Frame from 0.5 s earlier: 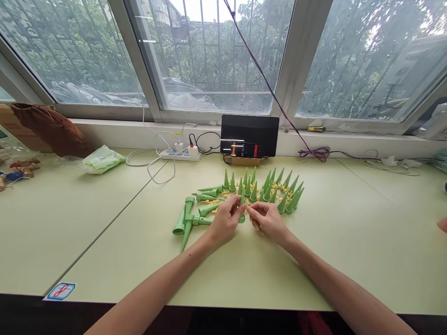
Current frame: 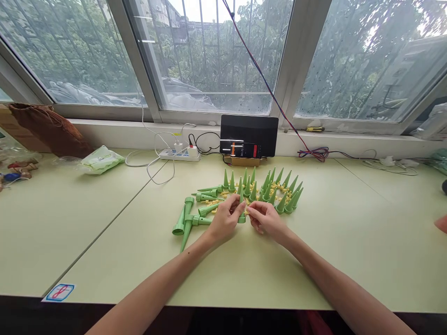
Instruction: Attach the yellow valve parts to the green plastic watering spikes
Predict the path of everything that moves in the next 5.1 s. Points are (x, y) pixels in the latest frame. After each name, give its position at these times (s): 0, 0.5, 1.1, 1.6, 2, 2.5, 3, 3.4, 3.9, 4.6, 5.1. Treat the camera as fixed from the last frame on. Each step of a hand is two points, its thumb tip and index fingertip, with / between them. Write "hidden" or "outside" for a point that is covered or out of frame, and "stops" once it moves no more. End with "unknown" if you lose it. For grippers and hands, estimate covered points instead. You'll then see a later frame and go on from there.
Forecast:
green plastic watering spike: (242, 211) (240, 211) (233, 210) stops
small yellow valve part: (247, 208) (245, 208) (245, 204) (245, 200) (239, 203) (242, 204) (242, 204) (244, 203) (248, 201) (247, 202) (252, 195)
small yellow valve plug: hidden hidden hidden hidden hidden hidden (223, 202) (221, 186) (237, 196) (244, 202) hidden
left hand: (245, 203)/(238, 211) (246, 200)/(240, 208) (240, 205)/(235, 210) (242, 200)/(239, 199) (227, 199)/(229, 203) (219, 207)/(221, 212) (220, 207)/(219, 214) (222, 189)/(225, 186) (235, 200)/(238, 198) (243, 207)/(248, 205) (242, 216)/(234, 213)
right hand: (246, 208)/(250, 216) (245, 208)/(248, 217) (250, 211)/(244, 206) (252, 207)/(243, 203) (246, 209)/(236, 204) (246, 209)/(239, 206) (246, 209)/(239, 208) (246, 204)/(244, 210) (250, 201)/(249, 214) (249, 203)/(246, 203) (255, 197)/(252, 199)

